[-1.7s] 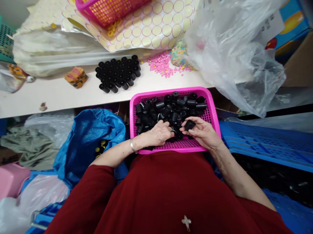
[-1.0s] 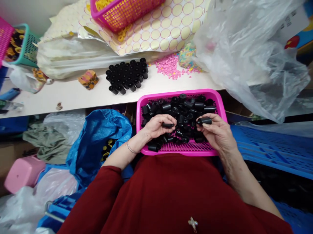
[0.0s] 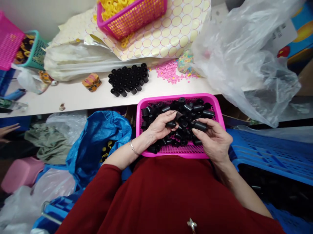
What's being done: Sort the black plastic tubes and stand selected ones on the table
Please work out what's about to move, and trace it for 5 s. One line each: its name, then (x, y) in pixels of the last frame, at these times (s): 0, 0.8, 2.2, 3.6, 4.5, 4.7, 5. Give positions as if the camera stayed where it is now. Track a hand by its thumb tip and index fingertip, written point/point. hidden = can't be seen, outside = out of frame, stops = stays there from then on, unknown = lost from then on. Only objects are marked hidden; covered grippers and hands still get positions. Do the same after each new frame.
black plastic tube: (199, 126) (189, 124) (118, 98) stops
black plastic tube: hidden hidden hidden (172, 118) (169, 121) (163, 124) (127, 110)
left hand: (180, 113)/(178, 114) (177, 117)/(173, 116) (121, 99)/(120, 99) (164, 119)/(166, 119) (165, 116)/(169, 119) (164, 115)/(169, 118) (135, 107)/(131, 105)
right hand: (192, 129)/(198, 120) (184, 127)/(185, 120) (165, 131)/(163, 131) (174, 121)/(177, 110) (169, 123)/(176, 115) (162, 127)/(169, 119) (163, 127)/(165, 116)

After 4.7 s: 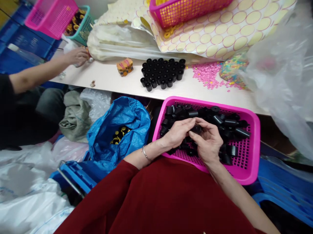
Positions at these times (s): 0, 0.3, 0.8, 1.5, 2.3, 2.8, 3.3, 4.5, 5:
black plastic tube: (197, 129) (161, 103) (140, 85) stops
black plastic tube: hidden hidden hidden (204, 140) (202, 136) (183, 122) (132, 82) stops
black plastic tube: hidden hidden hidden hidden hidden hidden hidden (196, 136) (185, 139)
left hand: (200, 120)/(202, 124) (169, 101)/(163, 99) (148, 85)/(143, 81) (174, 127)/(179, 122) (191, 132)/(193, 126) (181, 126)/(183, 116) (136, 83)/(134, 78) (143, 153)/(148, 150) (178, 148)/(177, 136)
right hand: (192, 131)/(200, 124) (190, 131)/(195, 120) (183, 137)/(175, 130) (199, 144)/(200, 132) (196, 139)/(196, 130) (191, 138)/(199, 118) (168, 118)/(167, 108) (194, 139)/(192, 132) (186, 145)/(186, 136)

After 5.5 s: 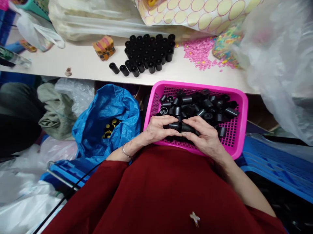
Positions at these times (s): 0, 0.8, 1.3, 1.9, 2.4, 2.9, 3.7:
black plastic tube: (187, 128) (115, 80) hidden hidden hidden hidden hidden
black plastic tube: hidden hidden hidden hidden (207, 115) (206, 118) (201, 110)
left hand: (181, 135)/(180, 122) (120, 79)/(114, 75) unknown
right hand: (182, 131)/(179, 122) (191, 118)/(193, 114) (196, 115)/(197, 111) (186, 114)/(181, 112) (208, 116)/(205, 107) (212, 115)/(205, 112) (194, 114)/(201, 106)

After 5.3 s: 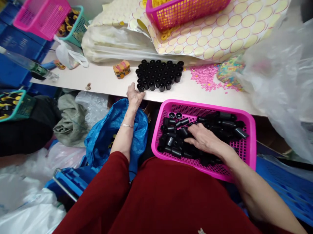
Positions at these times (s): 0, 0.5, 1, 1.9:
left hand: (143, 91)/(138, 85) (185, 121)/(191, 123) (192, 128)/(194, 126) (186, 123)/(190, 122)
right hand: (186, 138)/(189, 135) (197, 146)/(197, 146) (196, 132)/(195, 125) (220, 141)/(224, 136)

